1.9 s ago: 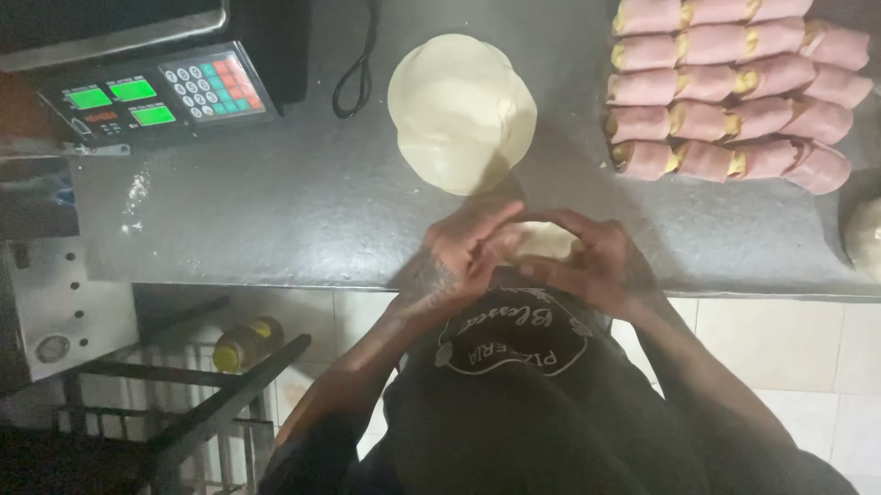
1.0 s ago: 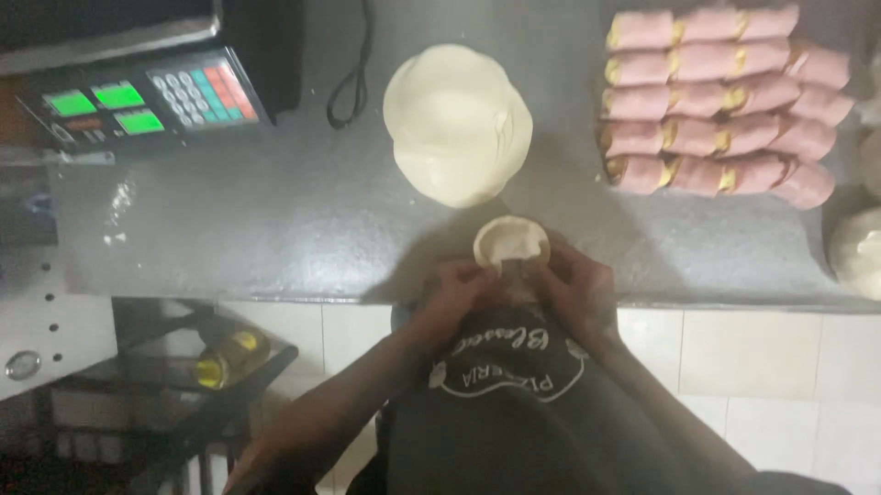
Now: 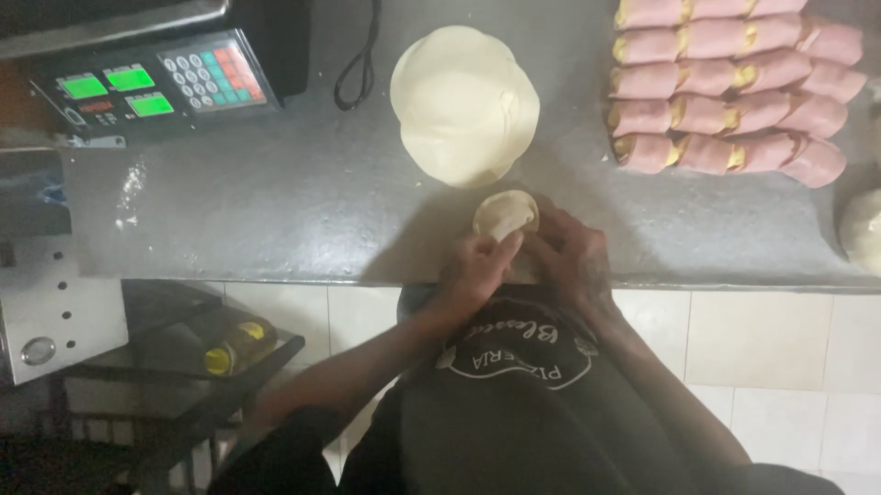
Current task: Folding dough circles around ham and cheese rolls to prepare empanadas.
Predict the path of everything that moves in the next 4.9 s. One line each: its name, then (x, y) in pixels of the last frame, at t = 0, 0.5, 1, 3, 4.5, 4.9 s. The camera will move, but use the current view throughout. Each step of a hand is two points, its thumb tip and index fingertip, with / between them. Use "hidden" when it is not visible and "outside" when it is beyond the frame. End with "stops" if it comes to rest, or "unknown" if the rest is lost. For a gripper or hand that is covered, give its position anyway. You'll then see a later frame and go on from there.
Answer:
filled dough empanada: (507, 216) (475, 240) (608, 206) hidden hidden hidden
dough circle (empanada wrapper): (467, 120) (467, 120) (467, 120) hidden (600, 223) (582, 209)
left hand: (517, 239)/(505, 262) (492, 256)/(445, 219) (611, 234)/(581, 167) unknown
right hand: (523, 236)/(528, 198) (504, 225)/(496, 221) (747, 161)/(784, 123) (762, 243)/(773, 232) (651, 224)/(628, 214) (627, 232)/(630, 213)

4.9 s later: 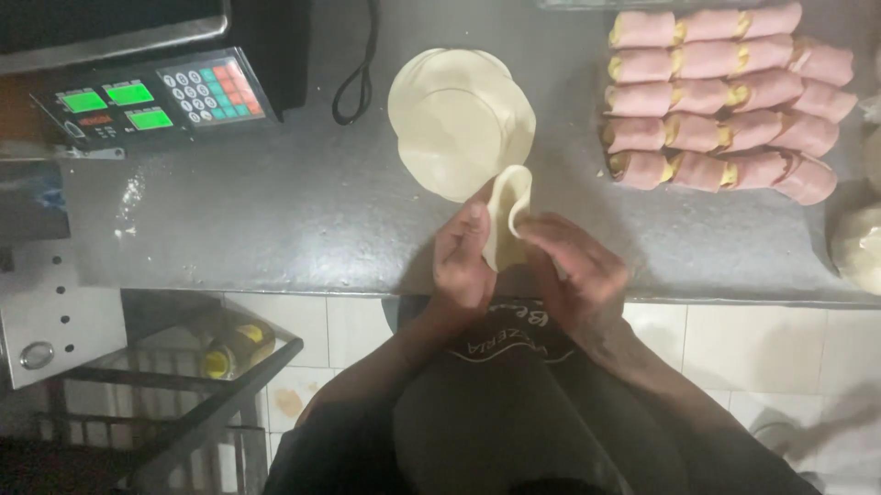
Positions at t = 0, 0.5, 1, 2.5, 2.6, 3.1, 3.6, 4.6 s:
dough circle (empanada wrapper): (508, 217) (522, 247) (545, 253) (531, 245) (535, 252) (528, 258) (526, 259) (537, 199)
left hand: (481, 211)/(508, 181) (517, 251)/(538, 216) (538, 261)/(538, 242) (517, 251)/(523, 225) (528, 256)/(534, 235) (525, 262)/(530, 248) (530, 260)/(534, 243) (514, 245)/(524, 212)
right hand: (535, 240)/(533, 223) (546, 273)/(556, 233) (567, 249)/(575, 228) (543, 257)/(546, 219) (552, 251)/(563, 227) (557, 244)/(559, 235) (537, 254)/(545, 238) (526, 260)/(538, 218)

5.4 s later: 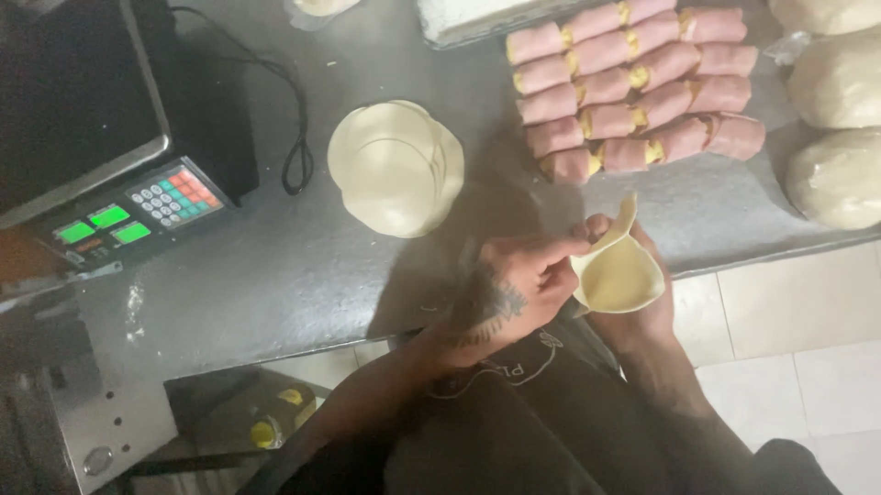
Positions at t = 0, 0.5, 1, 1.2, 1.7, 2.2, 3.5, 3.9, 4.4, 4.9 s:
dough circle (empanada wrapper): (618, 271) (705, 278) (618, 249) (581, 238) (556, 212) (550, 213) (495, 303) (481, 298) (469, 297) (490, 321)
ham and cheese roll: (567, 166) (567, 159) (471, 266) (460, 277) (545, 213) (545, 210) (497, 297) (486, 294) (474, 295) (500, 323)
left hand: (562, 264)/(575, 240) (588, 174)/(591, 156) (475, 236)/(459, 259) (471, 249)/(446, 268) (560, 235)/(530, 156) (544, 225)/(557, 210) (499, 321)/(498, 303) (504, 313)/(487, 298) (502, 314)/(412, 255) (518, 345)/(492, 316)
right hand: (640, 238)/(609, 229) (735, 253)/(705, 236) (637, 224)/(609, 210) (608, 209)/(578, 196) (587, 190)/(543, 179) (583, 185)/(531, 183) (521, 304)/(518, 264) (525, 290)/(529, 256) (525, 282)/(523, 255) (520, 318)/(518, 280)

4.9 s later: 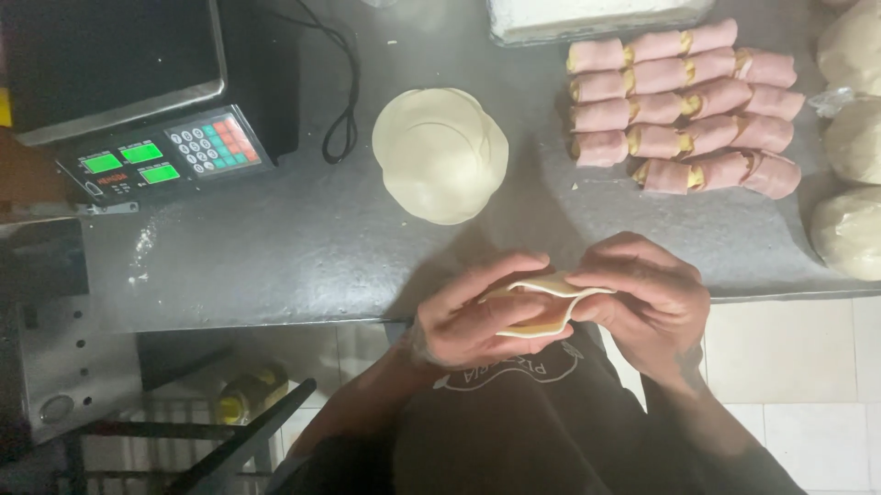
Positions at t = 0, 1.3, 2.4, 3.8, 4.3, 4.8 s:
dough circle (empanada wrapper): (540, 305) (519, 277) (543, 285) (504, 251) (500, 240) (491, 238)
ham and cheese roll: (537, 312) (515, 275) (529, 283) hidden hidden hidden
left hand: (564, 334)/(547, 300) (553, 300)/(508, 223) (526, 307)/(514, 261) (478, 259)/(473, 268) (485, 261)/(503, 272) (506, 262)/(518, 273)
right hand: (572, 306)/(575, 269) (547, 270)/(549, 255) (535, 311)/(552, 255) (528, 268)/(541, 258) (514, 261)/(517, 248) (511, 260)/(516, 218)

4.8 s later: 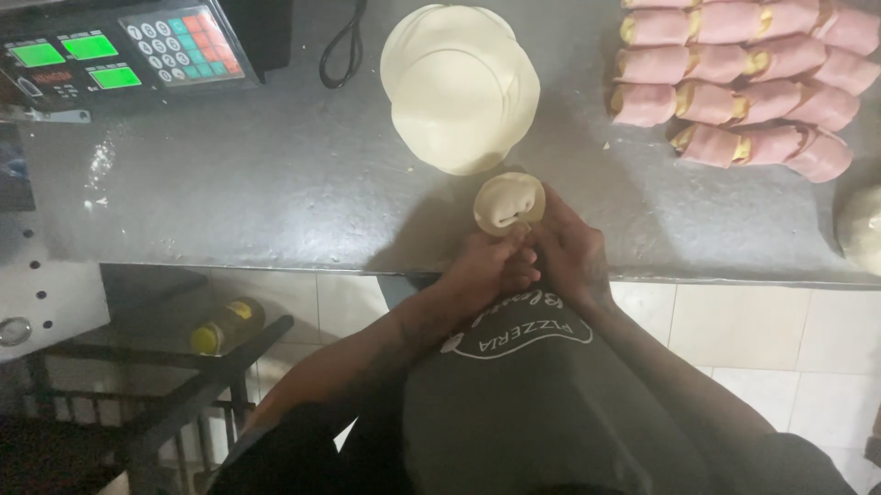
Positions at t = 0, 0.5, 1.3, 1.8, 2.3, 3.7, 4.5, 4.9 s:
dough circle (empanada wrapper): (509, 202) (509, 209) (596, 112) hidden hidden hidden hidden hidden
dough circle (empanada wrapper): (456, 107) (456, 107) (542, 174) (597, 216) (587, 216) (537, 228) (533, 210) (528, 210)
left hand: (521, 230)/(530, 243) (520, 229)/(484, 172) (596, 131)/(593, 62) unknown
right hand: (531, 229)/(541, 183) (540, 229)/(544, 195) (617, 173)/(613, 150) (621, 225)/(627, 207) (613, 225)/(615, 210) (576, 237)/(550, 230) (548, 244)/(542, 223) (519, 272)/(522, 236)

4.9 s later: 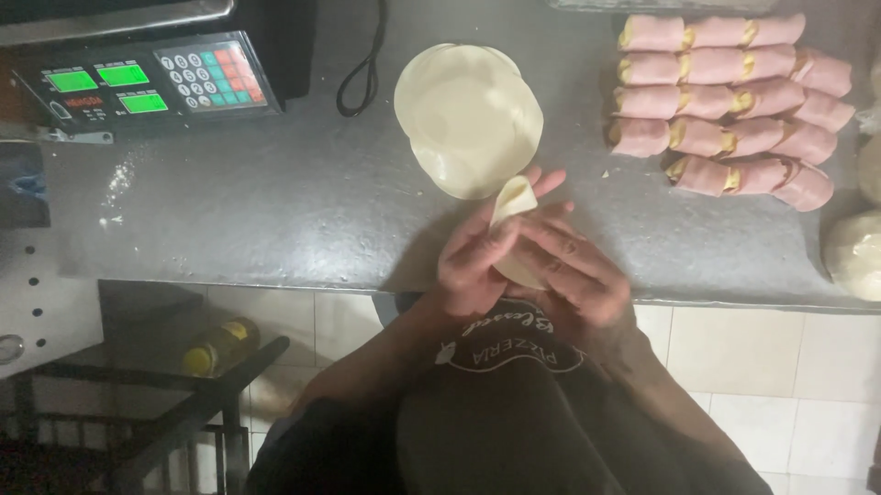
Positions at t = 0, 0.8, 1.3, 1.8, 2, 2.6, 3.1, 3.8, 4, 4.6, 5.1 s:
dough circle (empanada wrapper): (516, 224) (531, 268) (524, 272) (568, 225) (543, 230) (550, 265) (538, 262) (528, 251) (526, 252) (534, 205) (548, 221)
left hand: (501, 224)/(536, 171) (542, 274)/(543, 259) (537, 272)/(519, 272) (501, 288)/(514, 257) (535, 258)/(545, 228) (541, 266)/(559, 250) (540, 269)/(545, 254) (524, 252)/(530, 236) (521, 252)/(528, 229) (519, 242)/(530, 212) (541, 243)/(541, 217)
right hand: (507, 283)/(510, 249) (552, 258)/(553, 244) (538, 260)/(540, 247) (594, 232)/(557, 212) (557, 253)/(530, 236) (580, 254)/(582, 239) (552, 251)/(561, 237) (544, 237)/(554, 220) (549, 225)/(551, 218) (522, 262)/(541, 207) (552, 249)/(548, 221)

